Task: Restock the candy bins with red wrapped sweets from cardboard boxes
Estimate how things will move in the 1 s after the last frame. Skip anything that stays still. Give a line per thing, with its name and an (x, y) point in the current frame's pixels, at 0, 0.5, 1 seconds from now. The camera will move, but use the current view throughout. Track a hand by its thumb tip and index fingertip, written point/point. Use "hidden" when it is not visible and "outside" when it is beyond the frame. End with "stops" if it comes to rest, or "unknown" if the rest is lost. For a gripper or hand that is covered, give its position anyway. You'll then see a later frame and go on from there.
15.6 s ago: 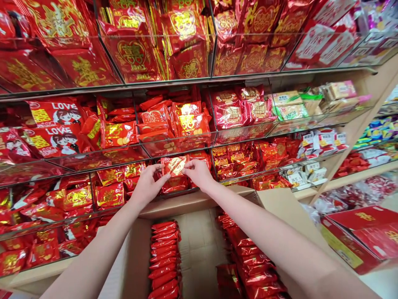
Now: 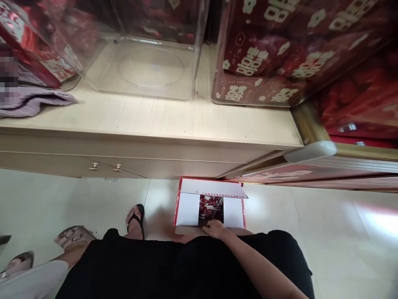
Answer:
right hand: (202, 227)/(208, 228) (217, 232)/(212, 225) (219, 240)/(216, 237)

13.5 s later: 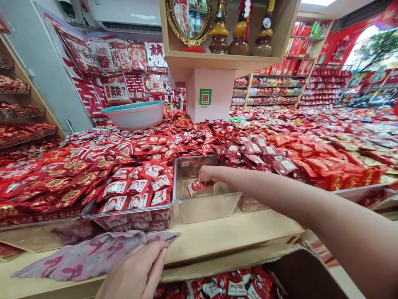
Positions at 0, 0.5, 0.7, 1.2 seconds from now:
red and white wrapped sweet: (198, 187) (188, 188) (189, 188) (195, 187)
right hand: (194, 181)/(196, 183) (195, 195)/(193, 189) unknown

